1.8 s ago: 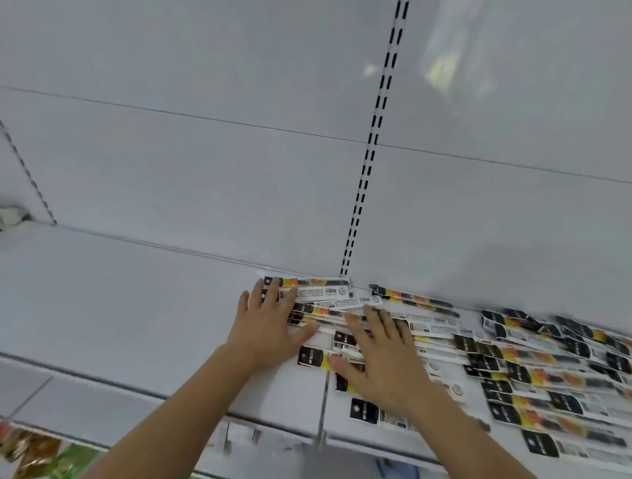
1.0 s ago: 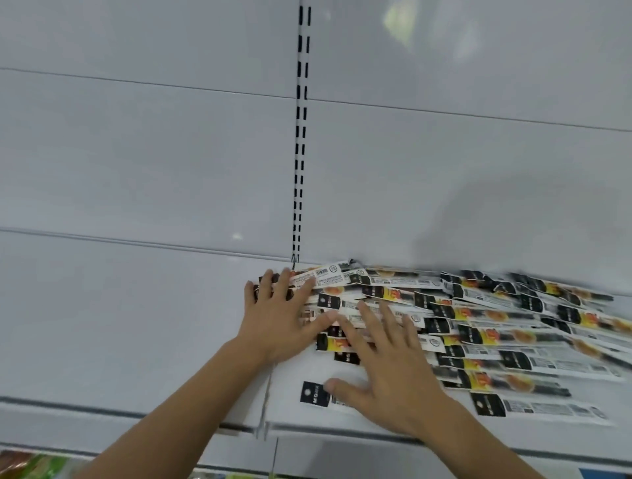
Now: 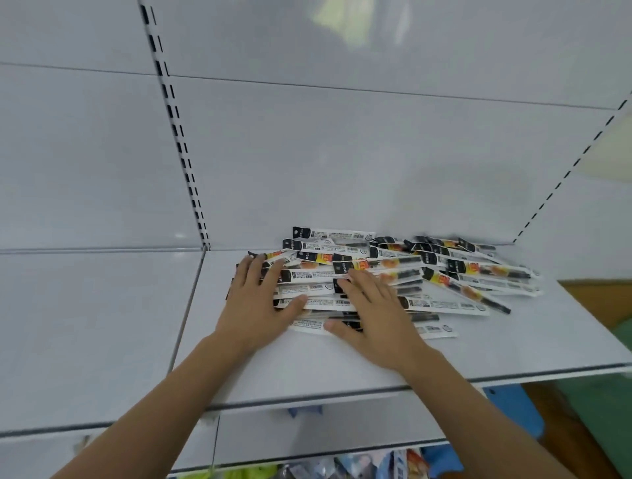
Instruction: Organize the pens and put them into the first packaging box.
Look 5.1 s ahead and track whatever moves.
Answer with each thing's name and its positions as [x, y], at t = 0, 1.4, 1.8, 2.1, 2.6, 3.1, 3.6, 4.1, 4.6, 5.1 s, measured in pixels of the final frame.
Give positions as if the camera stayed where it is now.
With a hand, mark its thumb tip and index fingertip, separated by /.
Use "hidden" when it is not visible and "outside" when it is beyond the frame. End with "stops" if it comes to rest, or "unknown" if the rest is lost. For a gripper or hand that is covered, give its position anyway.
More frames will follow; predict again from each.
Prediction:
pile of packaged pen refills: [380, 279] [371, 275] [370, 277] [365, 279] [356, 277] [356, 277] [365, 271] [368, 274] [375, 274] [376, 277]
left hand: [303, 296]/[278, 261] [405, 306]/[389, 277] [406, 307]/[359, 265] [402, 301]/[355, 260] [369, 289]/[309, 264] [311, 250]/[265, 249] [331, 256]/[292, 241] [370, 275]/[314, 251] [362, 268]/[302, 251] [353, 257]/[299, 242]
right hand: [329, 321]/[340, 280] [436, 278]/[422, 254] [463, 284]/[467, 262] [437, 281]/[435, 259] [401, 289]/[408, 255] [390, 330]/[397, 267] [395, 297]/[397, 256] [429, 257]/[431, 240] [441, 247]/[440, 238] [436, 247]/[431, 238]

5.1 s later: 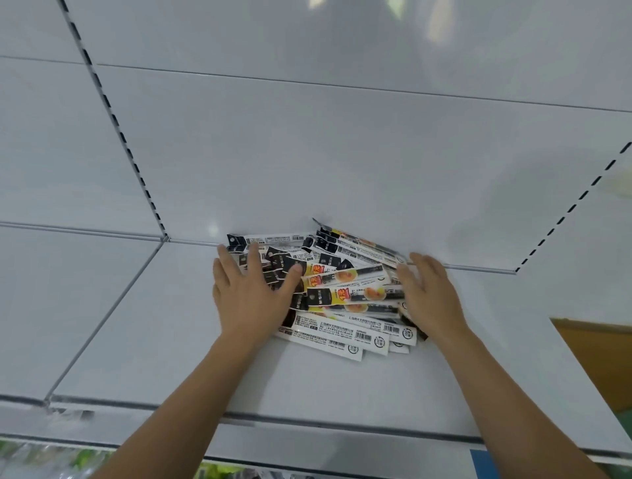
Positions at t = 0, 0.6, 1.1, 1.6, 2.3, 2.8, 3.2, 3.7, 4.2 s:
bunch of packaged pen refills: hidden hidden hidden hidden [320, 302] [295, 301] [290, 326] [301, 323] [323, 282]
left hand: [298, 266]/[252, 243] [286, 252]/[269, 240] [289, 253]/[283, 244] [326, 320]/[318, 282] [309, 314]/[291, 288] [282, 289]/[286, 302] [282, 298]/[292, 303] [297, 292]/[305, 298] [316, 278]/[332, 285]
right hand: [403, 266]/[409, 255] [367, 266]/[380, 250] [348, 264]/[359, 239] [346, 332]/[353, 288] [358, 315]/[353, 307] [359, 319]/[355, 296] [362, 314]/[357, 303] [355, 310]/[359, 303] [328, 293]/[325, 293]

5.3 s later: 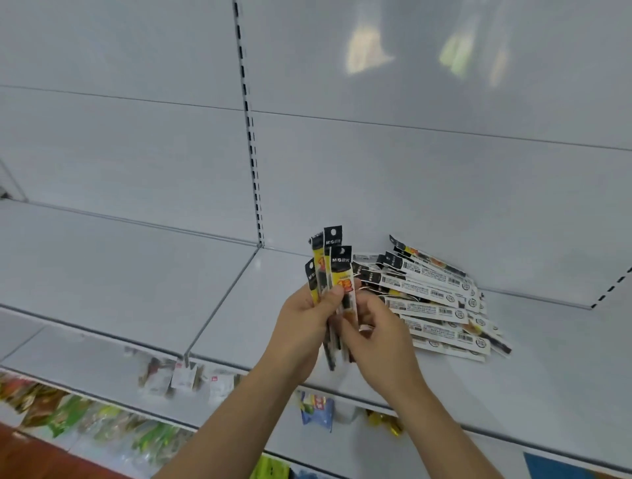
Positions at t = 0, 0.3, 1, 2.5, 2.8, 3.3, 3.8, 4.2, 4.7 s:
bunch of packaged pen refills: [333, 291] [292, 297] [334, 297] [339, 294] [340, 295] [355, 299] [373, 308] [358, 274] [322, 283]
bunch of packaged pen refills: hidden hidden hidden [415, 289] [425, 264] [437, 297] [448, 317] [429, 276] [383, 292]
left hand: [334, 291]/[347, 288] [290, 286]/[311, 292] [341, 283]/[344, 297] [354, 281]/[362, 292] [355, 281]/[363, 292] [371, 284]/[379, 296] [391, 290]/[397, 305] [369, 267]/[381, 270] [344, 291]/[342, 311]
right hand: [336, 316]/[338, 311] [292, 318]/[297, 325] [416, 324]/[412, 306] [404, 306]/[414, 284] [436, 281]/[436, 273] [447, 311]/[457, 316] [460, 344]/[475, 340] [417, 274]/[405, 288] [354, 298]/[350, 303]

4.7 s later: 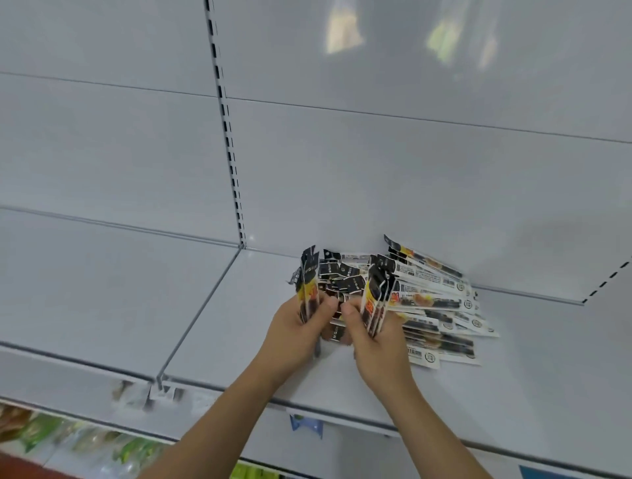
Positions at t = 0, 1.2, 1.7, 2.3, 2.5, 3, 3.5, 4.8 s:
bunch of packaged pen refills: [310, 291] outside outside outside outside outside outside outside
bunch of packaged pen refills: [376, 299] [47, 299] outside outside outside outside outside outside
left hand: [334, 300]/[333, 321] outside/[9, 347] outside outside outside outside outside outside
right hand: [346, 307]/[341, 312] [14, 321]/[12, 322] outside outside outside outside outside outside

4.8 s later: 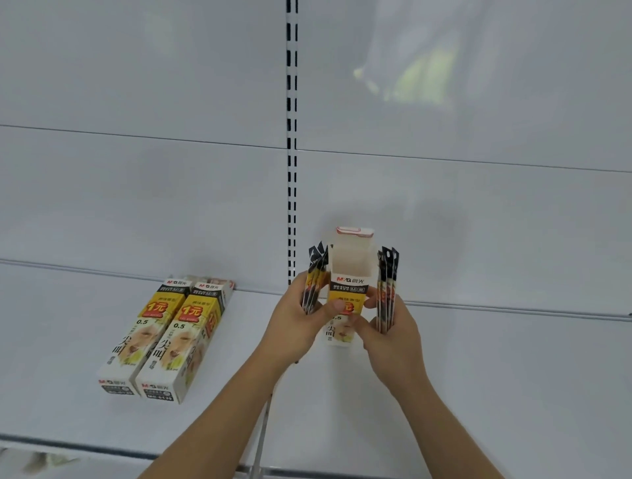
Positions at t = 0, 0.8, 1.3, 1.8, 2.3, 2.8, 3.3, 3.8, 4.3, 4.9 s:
bunch of packaged pen refills: [313, 283] [370, 353] [399, 355] [407, 377] stops
bunch of packaged pen refills: [386, 291] [414, 328] [413, 356] [415, 361] [417, 353] [433, 309] [395, 184] [367, 219] [349, 259] [365, 256]
left hand: [344, 298]/[331, 275] [374, 341]/[378, 340] [397, 337]/[382, 312] [385, 356]/[389, 352] [356, 282]/[334, 253] [343, 255]/[330, 245] [352, 265]/[335, 238] [355, 262]/[335, 235] [349, 267]/[332, 237] [357, 280]/[341, 243]
right hand: [351, 315]/[364, 305] [401, 332]/[394, 336] [419, 358]/[422, 354] [414, 351]/[421, 355] [422, 346]/[428, 351] [436, 310]/[437, 324] [403, 195]/[399, 185] [364, 231]/[365, 221] [359, 234]/[350, 228] [396, 245]/[390, 232]

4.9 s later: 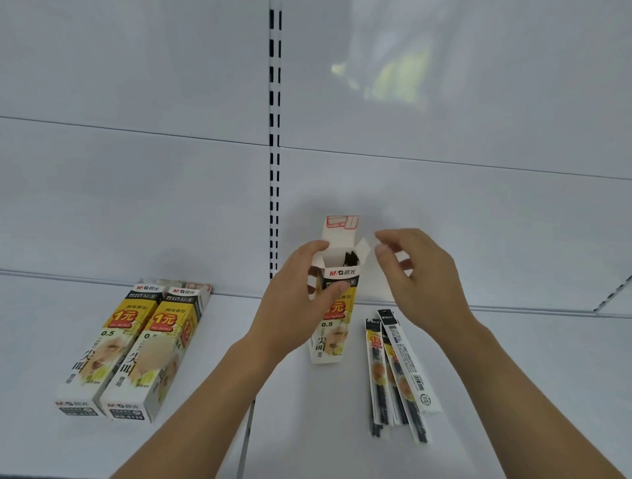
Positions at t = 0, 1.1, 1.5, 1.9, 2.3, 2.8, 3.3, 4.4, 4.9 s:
few packaged pen refills: hidden [404, 339] [415, 308] [399, 187] [353, 226] [345, 260] [345, 260] hidden hidden
pair of packaged pen refills: hidden hidden [413, 385] [413, 385] [413, 385] [413, 385] [416, 387] [406, 284] [355, 214]
right hand: [383, 248]/[377, 234] [380, 338]/[400, 352] [407, 288]/[415, 310] [406, 176]/[451, 129] [352, 225]/[358, 205] [357, 251]/[355, 234] [388, 357]/[401, 345] [401, 269]/[413, 284] [350, 205]/[349, 215]

